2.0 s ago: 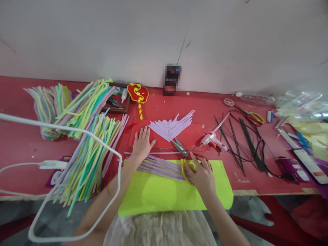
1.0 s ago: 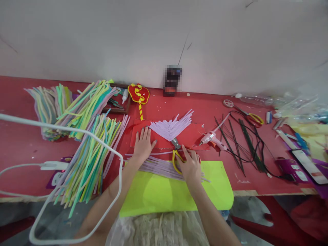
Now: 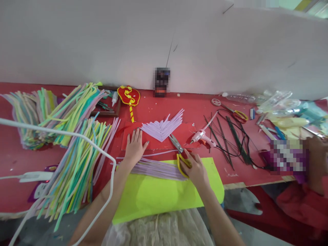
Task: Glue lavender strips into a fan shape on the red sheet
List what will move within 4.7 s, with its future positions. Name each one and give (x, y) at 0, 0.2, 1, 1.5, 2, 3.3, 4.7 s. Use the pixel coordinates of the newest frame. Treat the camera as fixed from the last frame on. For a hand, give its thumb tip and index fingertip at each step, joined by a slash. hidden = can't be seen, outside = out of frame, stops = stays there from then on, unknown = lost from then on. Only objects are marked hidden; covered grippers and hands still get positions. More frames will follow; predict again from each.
scissors with one yellow and one red handle: (181, 153) (184, 155) (184, 155) (184, 155) (182, 153) (185, 142) (188, 142)
pink hot glue gun: (201, 137) (201, 137) (207, 124) (209, 130) stops
right hand: (184, 161)/(185, 151) (202, 152)/(201, 145) (211, 129)/(211, 126) (202, 143)/(200, 139) (185, 163)/(187, 150) (188, 146)/(190, 137) (191, 146)/(193, 136)

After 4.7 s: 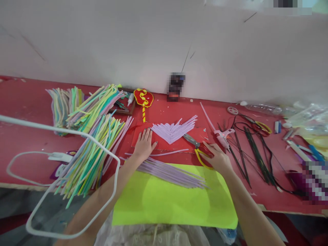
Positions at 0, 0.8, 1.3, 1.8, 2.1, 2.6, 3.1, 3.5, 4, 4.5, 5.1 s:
scissors with one yellow and one red handle: (198, 147) (188, 145) (186, 148) (188, 150) (185, 149) stops
right hand: (201, 152)/(203, 142) (191, 149)/(191, 138) (189, 153)/(189, 142) (193, 156)/(191, 144) (188, 155)/(187, 143) (188, 155)/(188, 144) (188, 156)/(187, 144) (188, 157)/(187, 145) (187, 155)/(187, 146) stops

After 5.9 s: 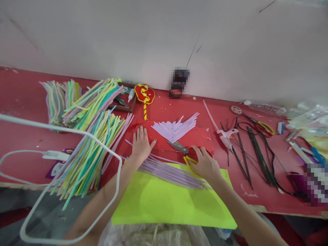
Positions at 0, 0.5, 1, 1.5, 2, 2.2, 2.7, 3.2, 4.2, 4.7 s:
scissors with one yellow and one red handle: (187, 152) (185, 152) (185, 156) (180, 150) (180, 150) (181, 151) (183, 154) (178, 152) (185, 162) (173, 139)
left hand: (154, 140)/(144, 129) (153, 140)/(144, 128) (154, 140)/(144, 128) (153, 140)/(144, 129) (153, 140)/(144, 128) (153, 140)/(144, 129) (153, 140)/(144, 128) (154, 140)/(144, 128) (150, 135)/(148, 128) (158, 143)/(161, 137)
right hand: (189, 158)/(194, 148) (187, 159)/(191, 147) (186, 163)/(192, 151) (182, 156)/(186, 145) (183, 157)/(186, 147) (184, 157)/(187, 147) (185, 162)/(189, 150) (178, 158)/(183, 148) (184, 168)/(187, 159) (168, 145)/(172, 139)

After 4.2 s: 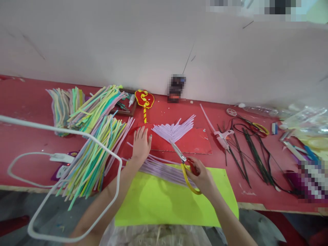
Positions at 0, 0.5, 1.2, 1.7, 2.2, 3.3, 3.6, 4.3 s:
scissors with one yellow and one red handle: (185, 162) (173, 139) (183, 132) (167, 140) (144, 143) (146, 149) stops
left hand: (151, 137)/(149, 130) (159, 144)/(161, 138) (166, 141)/(169, 135) (162, 147)/(161, 137) (143, 149)/(140, 138) (146, 155)/(141, 147) stops
right hand: (184, 168)/(186, 159) (168, 145)/(171, 140) (177, 138)/(183, 132) (158, 148)/(162, 136) (187, 135)/(185, 134) (187, 135)/(193, 130) stops

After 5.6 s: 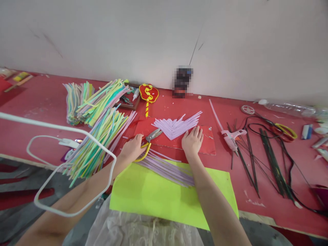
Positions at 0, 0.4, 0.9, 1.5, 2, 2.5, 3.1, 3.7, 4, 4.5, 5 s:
scissors with one yellow and one red handle: (148, 139) (150, 138) (151, 135) (145, 138) (139, 139) (141, 137) (142, 138) (142, 137) (143, 137) (151, 134) (141, 125)
left hand: (147, 145)/(142, 138) (149, 144)/(144, 137) (150, 141)/(146, 134) (144, 145)/(141, 137) (139, 146)/(135, 140) (140, 143)/(136, 137) (142, 144)/(137, 137) (142, 143)/(137, 137) (142, 143)/(138, 137) (150, 140)/(144, 136) (141, 131)/(135, 125)

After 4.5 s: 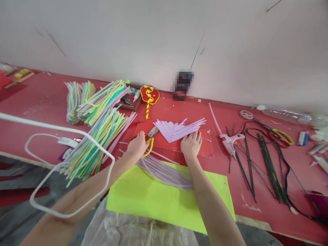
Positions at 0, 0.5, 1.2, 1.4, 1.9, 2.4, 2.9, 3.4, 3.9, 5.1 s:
scissors with one yellow and one red handle: (150, 135) (140, 126) (144, 148) (146, 148) (149, 147) (149, 146) (147, 148) (154, 143) (148, 143) (153, 119)
left hand: (150, 142)/(144, 137) (141, 132)/(135, 126) (143, 154)/(139, 146) (144, 154)/(141, 145) (147, 152)/(143, 144) (147, 152)/(144, 143) (146, 154)/(142, 147) (153, 149)/(149, 143) (147, 149)/(143, 141) (154, 123)/(149, 122)

